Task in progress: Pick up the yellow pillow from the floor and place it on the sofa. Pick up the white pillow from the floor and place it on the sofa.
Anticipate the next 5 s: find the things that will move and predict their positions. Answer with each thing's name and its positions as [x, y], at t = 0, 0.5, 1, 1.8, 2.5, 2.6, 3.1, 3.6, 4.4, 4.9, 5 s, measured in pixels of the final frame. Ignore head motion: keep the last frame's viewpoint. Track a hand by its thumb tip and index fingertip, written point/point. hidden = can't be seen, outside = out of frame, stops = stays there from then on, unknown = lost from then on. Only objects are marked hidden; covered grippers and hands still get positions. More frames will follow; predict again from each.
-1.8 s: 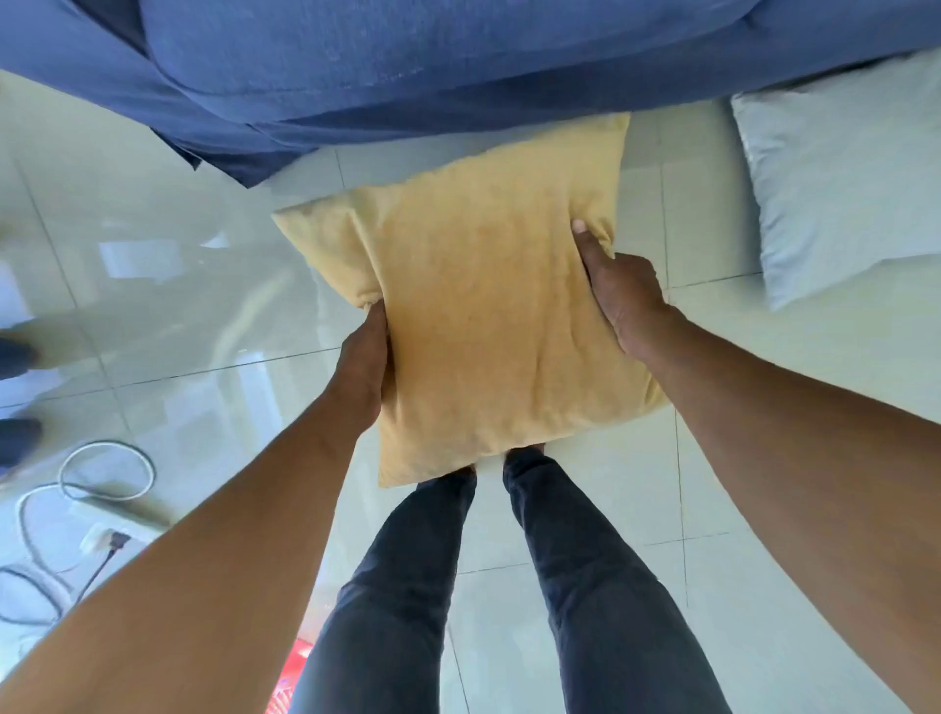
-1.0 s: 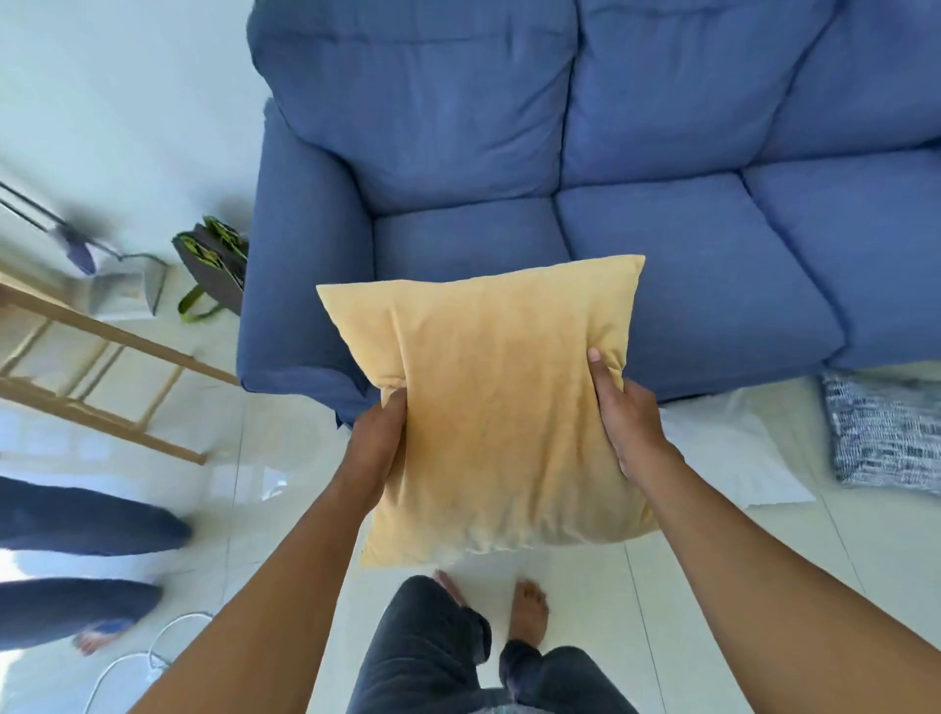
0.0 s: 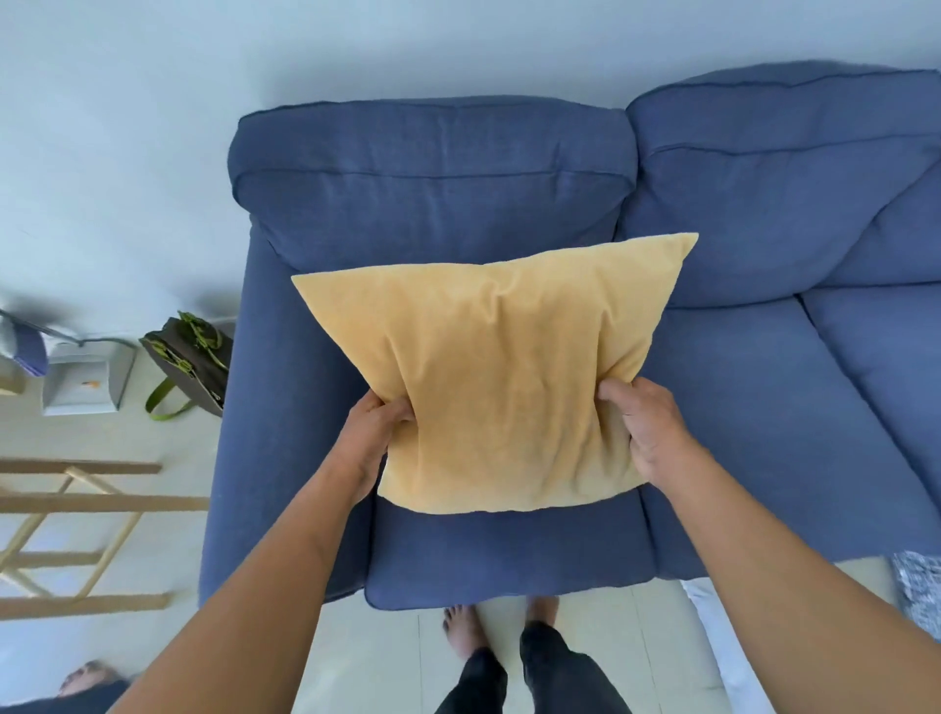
yellow pillow: [503, 380] [489, 303] [485, 318] [468, 315] stops
white pillow: [728, 640] [728, 640] [728, 640] [728, 640] [728, 640] [728, 640] [728, 640] [728, 640] [728, 640] [782, 623] [790, 631]
left hand: [420, 419]/[424, 389] [427, 327]/[420, 303] [391, 287]/[391, 277] [394, 262]/[393, 275] [802, 427]/[768, 369] [872, 479]/[840, 412] outside outside [819, 602]/[791, 583] [796, 595]/[756, 569] [806, 606]/[767, 581]
right hand: [590, 393]/[592, 390] [560, 314]/[561, 303] [577, 254]/[581, 252] [615, 244]/[630, 250] [912, 509]/outside outside outside outside [868, 680]/[883, 706] [830, 661]/[810, 676] [838, 665]/[819, 672]

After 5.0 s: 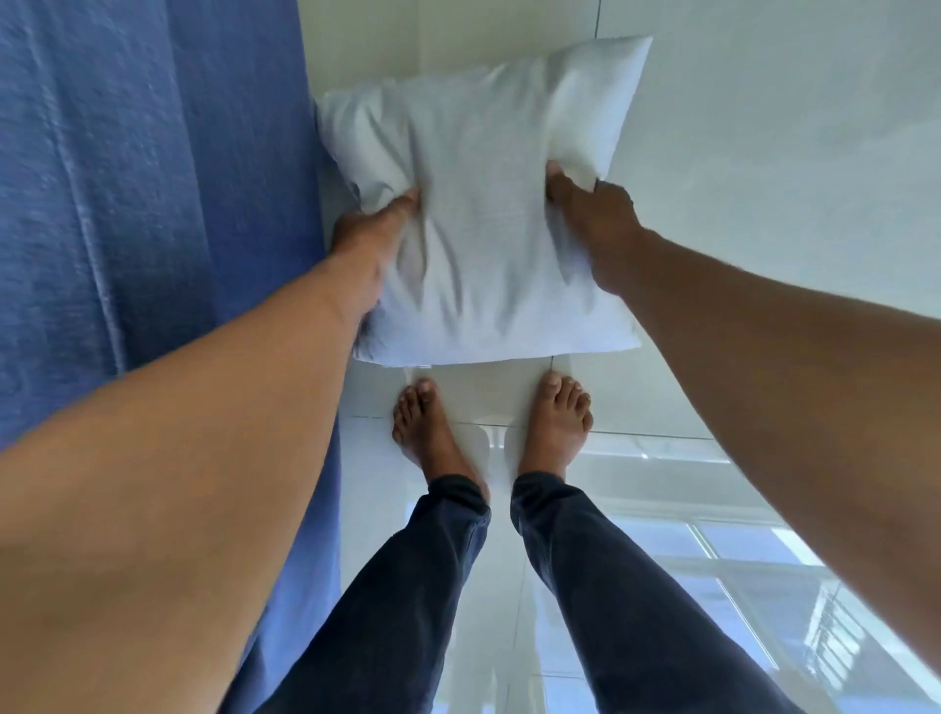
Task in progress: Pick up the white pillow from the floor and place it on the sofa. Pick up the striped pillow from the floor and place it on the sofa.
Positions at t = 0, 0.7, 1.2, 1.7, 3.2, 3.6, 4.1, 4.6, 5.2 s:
white pillow: [482, 213] [655, 149] hidden hidden outside outside stops

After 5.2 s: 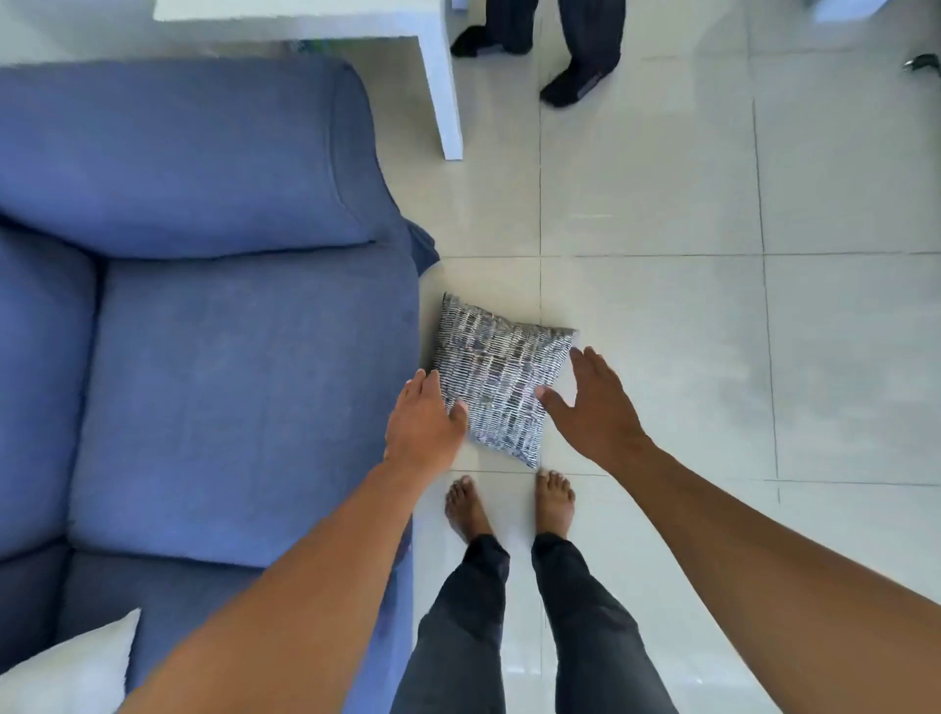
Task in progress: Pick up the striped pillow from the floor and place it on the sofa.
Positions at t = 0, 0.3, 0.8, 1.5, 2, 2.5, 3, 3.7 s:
black-and-white striped pillow: [497, 377] [497, 377] [497, 375] [537, 355] [462, 317] [84, 285] outside outside
left hand: [458, 400]/[428, 370] [460, 369]/[441, 359] [463, 360]/[455, 373] [488, 332]/[502, 345] [369, 321]/[370, 316] [18, 347]/[37, 338] outside outside
right hand: [541, 386]/[578, 350] [521, 376]/[552, 360] [522, 361]/[528, 374] [573, 318]/[578, 319] [524, 234]/[541, 231] [74, 191]/[137, 182] outside outside

